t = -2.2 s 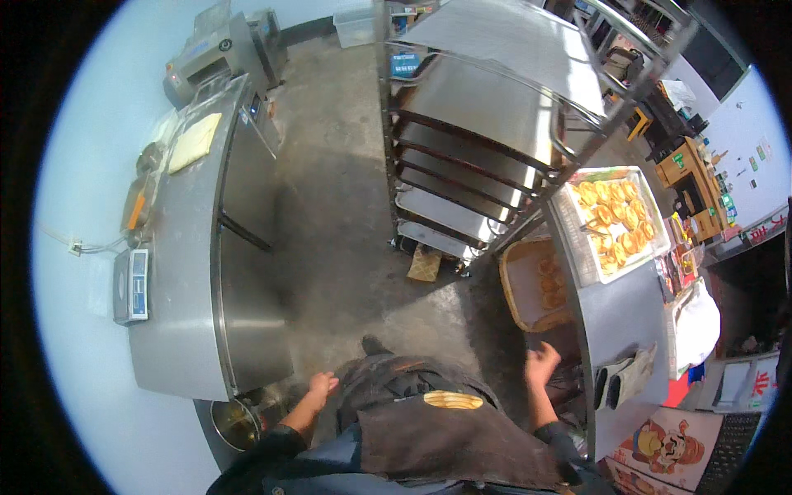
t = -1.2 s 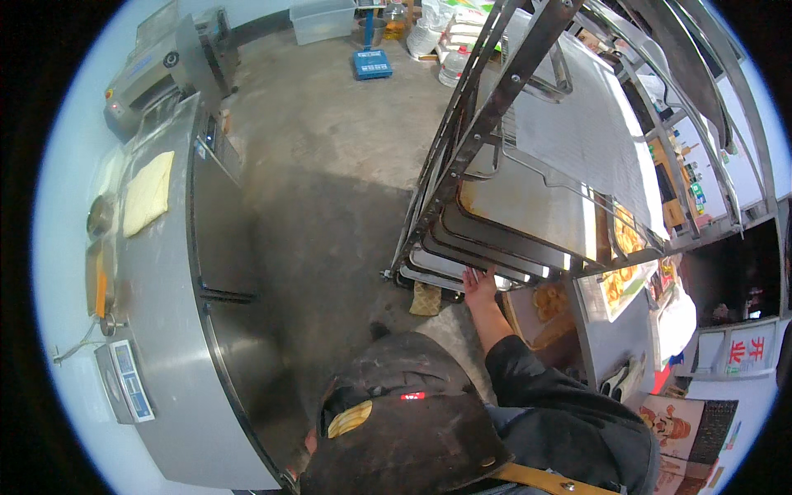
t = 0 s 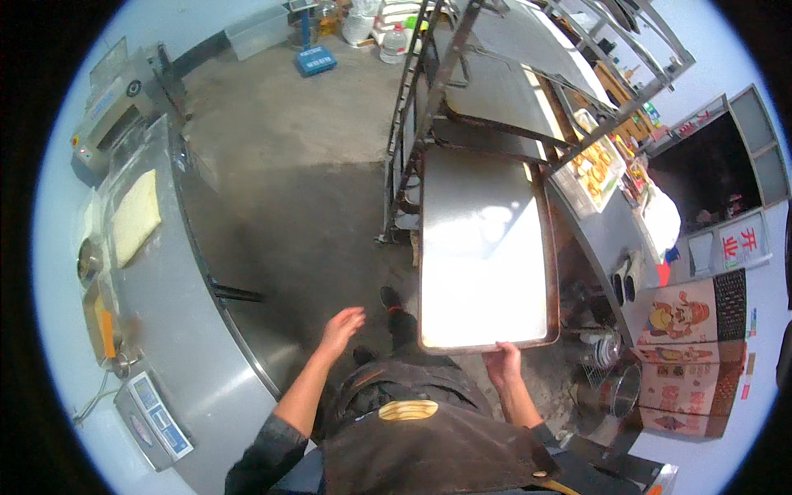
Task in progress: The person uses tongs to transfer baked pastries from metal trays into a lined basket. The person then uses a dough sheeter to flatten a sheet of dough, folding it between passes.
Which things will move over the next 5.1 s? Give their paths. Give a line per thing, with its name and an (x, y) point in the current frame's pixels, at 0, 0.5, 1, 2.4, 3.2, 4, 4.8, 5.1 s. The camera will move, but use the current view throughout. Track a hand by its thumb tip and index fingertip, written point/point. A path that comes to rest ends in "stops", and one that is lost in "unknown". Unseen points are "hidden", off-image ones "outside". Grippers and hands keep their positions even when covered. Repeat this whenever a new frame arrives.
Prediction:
metal baking tray: (485, 250) (448, 304) (335, 414) (337, 487) (290, 462) (243, 465) stops
left hand: (356, 318)/(360, 312) (416, 347)/(408, 337) (382, 446)/(366, 441) outside (348, 494)/outside (238, 393)/(237, 414) (149, 278)/(152, 291) (143, 277)/(153, 288)
right hand: (499, 342)/(494, 332) (502, 378)/(491, 373) (443, 369)/(433, 367) (227, 376)/(218, 379) (277, 248)/(271, 246) (150, 225)/(142, 224) (141, 280)/(135, 288) (132, 248)/(122, 261)

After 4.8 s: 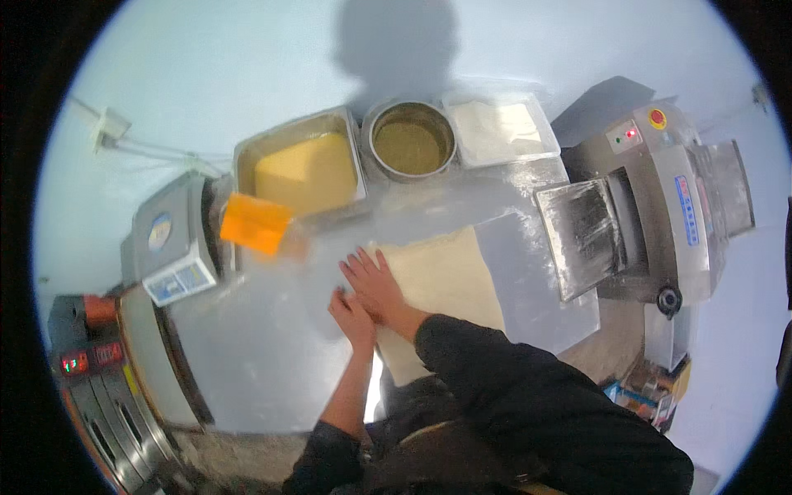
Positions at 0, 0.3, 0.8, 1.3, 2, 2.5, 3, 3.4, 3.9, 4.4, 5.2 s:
sheet of dough: (436, 297) (431, 308) (432, 312) (429, 304) (426, 302) (421, 300) (432, 305) (430, 301) (424, 301) (727, 172) (718, 190)
left hand: (353, 298)/(339, 290) (362, 277)/(347, 284) (382, 248)/(356, 249) (428, 322)/(389, 306) (437, 335)/(398, 319) (439, 335)/(399, 319) (442, 327)/(397, 315) (388, 276)/(372, 279) (390, 313)/(365, 292) (743, 124)/(721, 76) (729, 157)/(723, 147)
right hand: (348, 291)/(345, 263) (400, 287)/(388, 253) (430, 263)/(422, 226) (442, 322)/(446, 281) (496, 326)/(478, 309) (607, 149)/(608, 137) (507, 253)/(510, 237) (455, 262)/(461, 253) (458, 289)/(454, 271) (753, 240)/(753, 217) (737, 215)/(739, 216)

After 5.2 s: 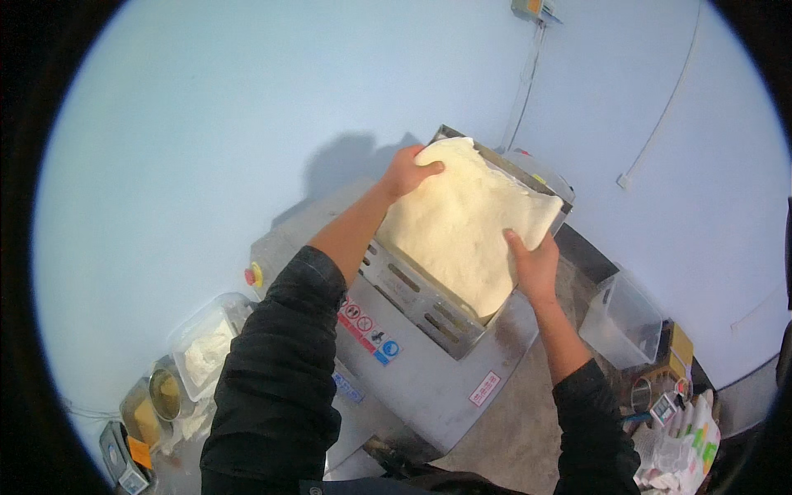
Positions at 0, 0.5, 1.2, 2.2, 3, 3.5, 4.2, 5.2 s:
sheet of dough: (464, 225) (450, 246) (446, 241) (296, 416) (292, 438) (291, 448) (223, 484) (229, 487)
left hand: (443, 165)/(436, 158) (248, 248)/(236, 236) (347, 374)/(349, 370) (213, 446)/(216, 431) outside outside outside/(161, 492) outside
right hand: (510, 234)/(526, 224) (540, 374)/(565, 356) (464, 469)/(468, 461) (321, 450)/(314, 441) (360, 401)/(348, 392) (331, 420)/(313, 412) (241, 463)/(221, 451) outside

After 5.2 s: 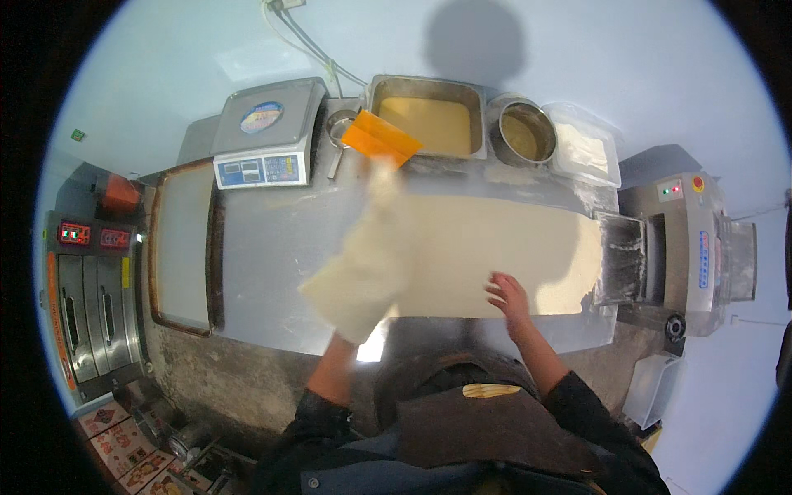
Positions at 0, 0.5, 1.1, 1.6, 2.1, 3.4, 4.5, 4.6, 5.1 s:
sheet of dough: (458, 256) (488, 256) (458, 252) (472, 249) (479, 255) (496, 256) (457, 257) stops
left hand: (376, 275)/(347, 250) (456, 297)/(446, 262) (355, 273)/(317, 236) (418, 269)/(396, 243) (427, 268)/(410, 239) (416, 261)/(391, 236) (463, 267)/(456, 271) (454, 269)/(448, 271) (381, 258)/(365, 255)
right hand: (502, 278)/(493, 275) (476, 253)/(463, 260) (343, 241)/(344, 229) (423, 270)/(435, 263) (447, 284)/(451, 274) (570, 275)/(580, 274) (508, 235)/(520, 207) (506, 254)/(519, 226) (513, 317)/(516, 291)

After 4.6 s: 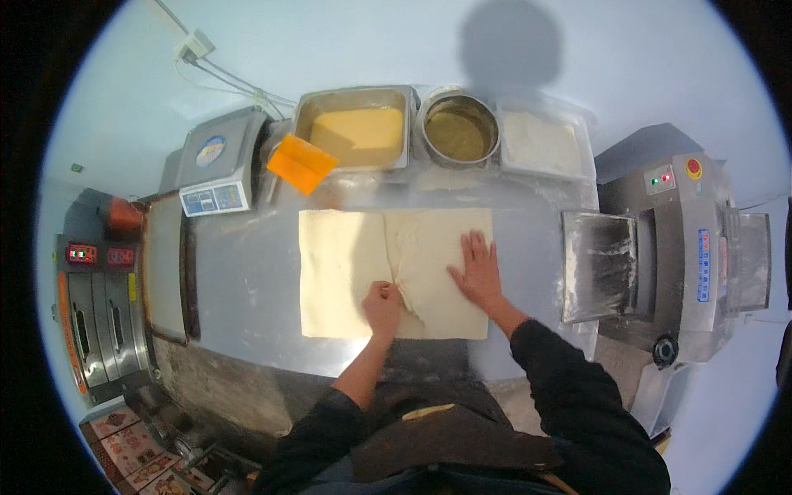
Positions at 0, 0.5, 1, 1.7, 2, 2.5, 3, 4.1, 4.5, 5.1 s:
sheet of dough: (396, 273) (395, 270) (442, 263) (441, 272) stops
left hand: (392, 286)/(388, 288) (321, 275)/(309, 273) (474, 287)/(468, 262) (437, 290)/(407, 254) (437, 301)/(409, 263) (419, 321)/(405, 289) (427, 306)/(391, 290) (429, 317)/(392, 294) (450, 246)/(436, 210) (460, 244)/(457, 219)
right hand: (451, 267)/(466, 235) (459, 337)/(462, 309) (469, 282)/(467, 280) (454, 227)/(474, 199) (452, 284)/(472, 248) (428, 334)/(428, 303) (449, 339)/(446, 304) (468, 224)/(481, 198) (538, 169)/(545, 157) (531, 147)/(531, 139)

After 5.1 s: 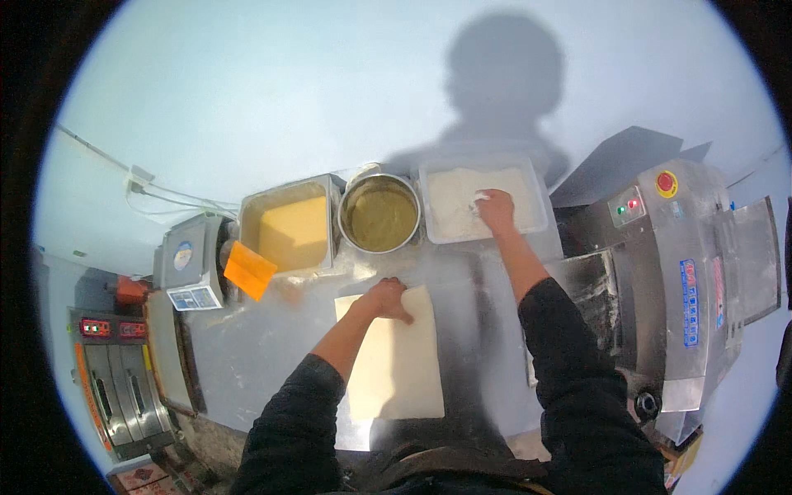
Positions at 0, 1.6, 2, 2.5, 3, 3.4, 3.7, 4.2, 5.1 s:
sheet of dough: (392, 353) (401, 339) (447, 340) (385, 348) (491, 287) (779, 207) (763, 219) (714, 246) (707, 243)
left hand: (409, 323)/(406, 295) (377, 337)/(366, 333) (410, 333)/(399, 328) (340, 344)/(342, 347) (480, 363)/(460, 327) unknown
right hand: (475, 202)/(474, 192) (419, 329)/(434, 323) (468, 328)/(468, 328) (374, 331)/(382, 325) (563, 383)/(592, 345) unknown

